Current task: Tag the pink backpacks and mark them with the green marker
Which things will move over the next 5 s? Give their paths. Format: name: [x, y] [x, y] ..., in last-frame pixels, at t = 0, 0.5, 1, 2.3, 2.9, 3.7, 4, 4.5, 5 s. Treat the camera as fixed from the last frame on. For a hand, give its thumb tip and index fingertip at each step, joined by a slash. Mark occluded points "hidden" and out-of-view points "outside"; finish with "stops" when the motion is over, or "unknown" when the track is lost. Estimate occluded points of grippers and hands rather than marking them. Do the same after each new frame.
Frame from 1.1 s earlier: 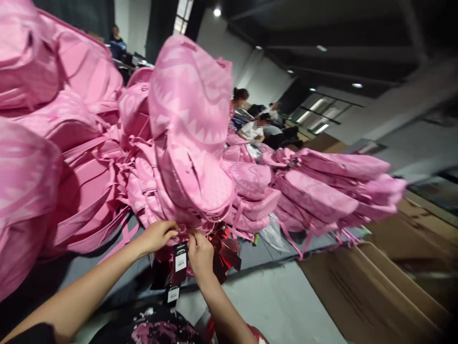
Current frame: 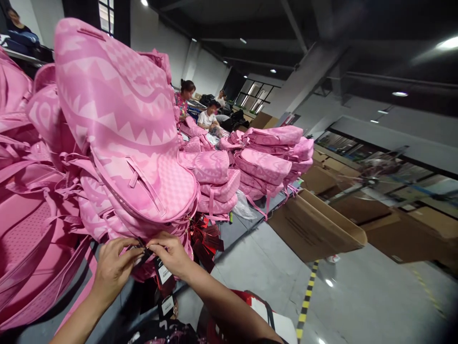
black hang tag with white label: [142, 257] [141, 257] [139, 257] [148, 265] [146, 258] [147, 259] stops
left hand: [138, 254]/[143, 250] [142, 248]/[143, 245] [135, 240]/[136, 241] [144, 252]/[143, 257] [142, 252]/[145, 256] [145, 253]/[145, 258] [147, 255]/[148, 256] stops
right hand: [150, 244]/[144, 250] [148, 249]/[144, 244] [153, 245]/[142, 243] [153, 252]/[146, 256] [150, 252]/[150, 254] [151, 250]/[147, 254] [152, 250]/[148, 254] stops

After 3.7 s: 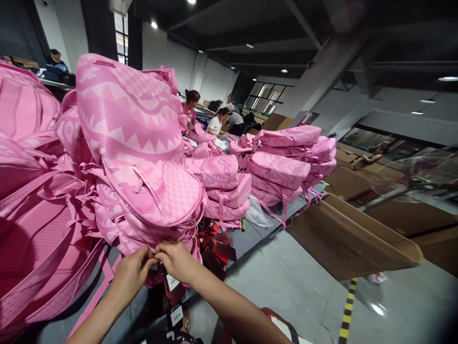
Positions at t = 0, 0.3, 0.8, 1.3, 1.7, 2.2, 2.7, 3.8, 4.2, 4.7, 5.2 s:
dark red hang tag: hidden hidden hidden hidden hidden hidden [219, 260] [230, 241] [209, 260] [178, 242] [185, 254]
left hand: [152, 258]/[151, 262] [153, 260]/[155, 261] [153, 263]/[155, 262] [153, 263]/[157, 262] [156, 263]/[159, 261] [158, 264]/[156, 254] [213, 248]/[216, 243] [223, 235]/[222, 230] [202, 253]/[206, 254] [134, 251]/[144, 240] [154, 258]/[155, 243]
right hand: [157, 254]/[153, 258] [158, 254]/[155, 258] [159, 256]/[156, 258] [162, 255]/[158, 257] [162, 255]/[160, 256] [177, 255]/[172, 253] [211, 240]/[211, 241] [238, 234]/[234, 236] [212, 258]/[205, 255] [168, 238]/[165, 232] [184, 232]/[183, 227]

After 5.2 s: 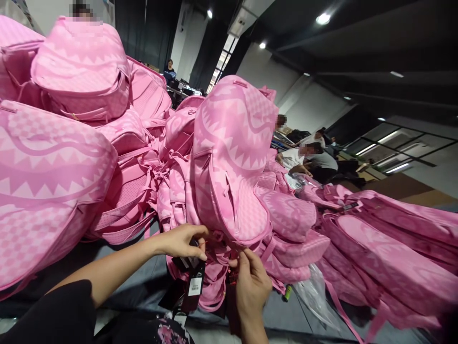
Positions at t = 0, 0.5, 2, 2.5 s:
dark red hang tag: [233, 274] [215, 245] hidden hidden
left hand: [208, 257]/[210, 244] [200, 238]/[207, 237] [207, 240]/[210, 244] [209, 240]/[203, 246]
right hand: [241, 253]/[239, 247] [221, 248]/[215, 241] [221, 251]/[211, 247] [213, 251]/[211, 249]

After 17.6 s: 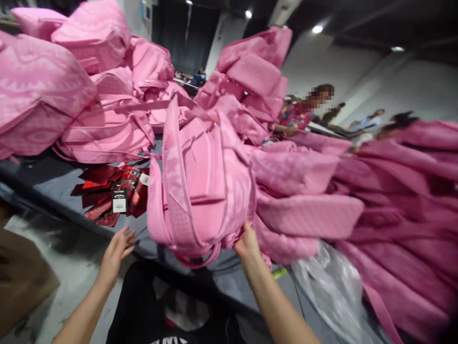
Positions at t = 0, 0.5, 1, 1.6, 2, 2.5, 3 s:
pink backpack: hidden [169, 256] [190, 262] [214, 276] [222, 287] [214, 282] [204, 270]
green marker: [279, 273] [279, 273] [272, 273] [337, 314] [266, 307] [233, 309] [249, 307]
left hand: [124, 238]/[131, 233] [154, 254]/[146, 240] [214, 262]/[205, 233] [241, 338]/[244, 302] [254, 239]/[256, 235] [255, 286]/[243, 268] [224, 266]/[225, 251]

